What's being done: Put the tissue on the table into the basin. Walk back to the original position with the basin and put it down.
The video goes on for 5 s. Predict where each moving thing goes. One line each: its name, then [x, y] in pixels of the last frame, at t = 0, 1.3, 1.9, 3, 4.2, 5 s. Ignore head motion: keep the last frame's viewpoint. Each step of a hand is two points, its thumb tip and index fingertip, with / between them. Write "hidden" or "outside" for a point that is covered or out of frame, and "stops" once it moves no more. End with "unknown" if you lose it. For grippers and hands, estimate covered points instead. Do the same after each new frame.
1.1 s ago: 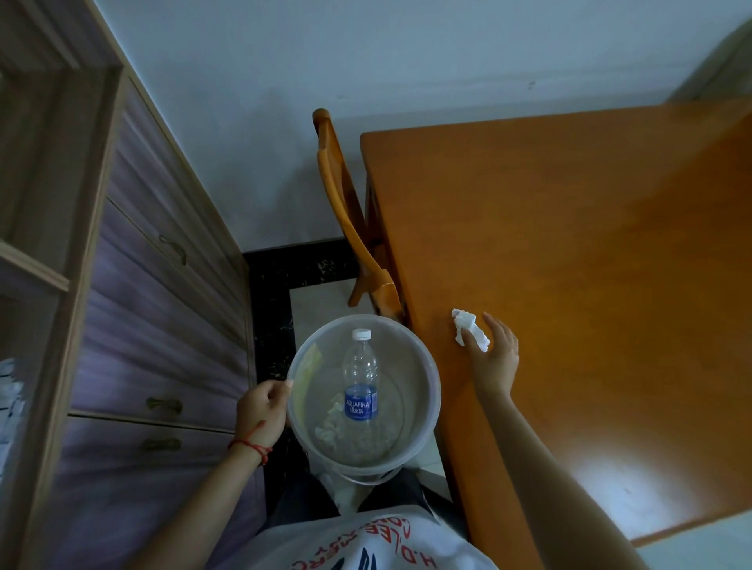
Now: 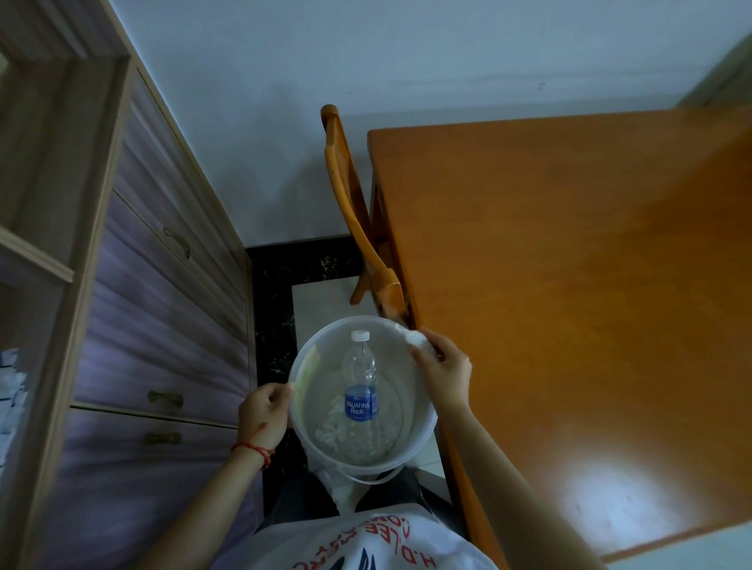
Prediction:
translucent plastic basin: [363, 395] [341, 478] outside outside outside outside
crumpled white tissue: [417, 341] [380, 514] outside outside outside outside
left hand: [292, 380]/[292, 403] [258, 471]/[262, 492] outside outside outside outside
right hand: [414, 344]/[421, 327] [420, 455]/[416, 441] outside outside outside outside

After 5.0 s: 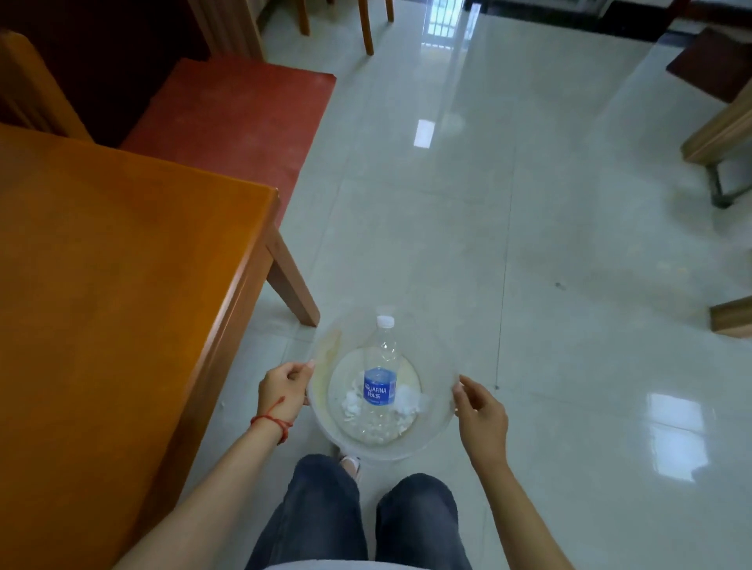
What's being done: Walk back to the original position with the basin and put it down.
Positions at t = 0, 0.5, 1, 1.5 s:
translucent plastic basin: [382, 383] [369, 333] [352, 338] [346, 343]
crumpled white tissue: [408, 401] [387, 335] [368, 340] [363, 342]
left hand: [312, 359]/[315, 375] [320, 326]/[322, 329] [316, 336]/[314, 339] [314, 344]/[310, 347]
right hand: [457, 385]/[452, 375] [417, 333]/[415, 329] [388, 339]/[389, 335] [379, 341]/[380, 338]

